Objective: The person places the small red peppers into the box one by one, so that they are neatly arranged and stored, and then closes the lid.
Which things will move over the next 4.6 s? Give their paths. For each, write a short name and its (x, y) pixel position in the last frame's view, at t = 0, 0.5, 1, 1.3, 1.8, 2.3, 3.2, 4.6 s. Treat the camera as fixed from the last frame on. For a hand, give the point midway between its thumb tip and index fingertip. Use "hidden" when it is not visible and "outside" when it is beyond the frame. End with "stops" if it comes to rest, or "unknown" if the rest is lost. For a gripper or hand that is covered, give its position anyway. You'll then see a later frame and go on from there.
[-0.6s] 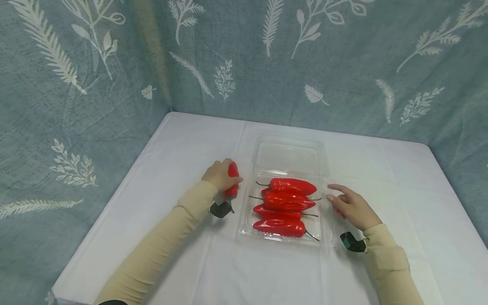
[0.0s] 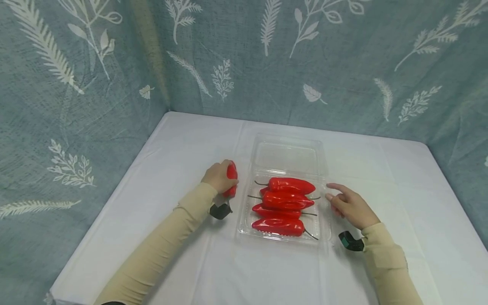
small red pepper: (230, 180) (229, 176) (232, 164) (242, 163) (280, 185) (303, 218) (292, 221) (289, 218)
left hand: (225, 171) (221, 168) (225, 160) (237, 162) (269, 186) (292, 217) (282, 221) (233, 154)
right hand: (313, 189) (313, 190) (314, 189) (313, 190) (314, 189) (314, 189) (314, 189) (320, 170)

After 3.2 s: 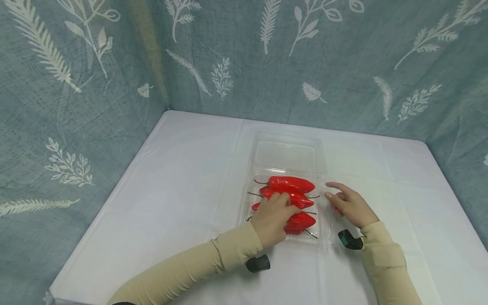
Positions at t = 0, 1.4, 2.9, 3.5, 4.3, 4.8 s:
clear plastic box with hinged lid: (285, 186) (285, 186) (287, 180) (289, 184) (287, 203) (287, 205)
left hand: (281, 220) (232, 153) (243, 143) (238, 141) (228, 198) (233, 215)
right hand: (313, 188) (320, 169) (320, 153) (341, 154) (330, 219) (322, 233)

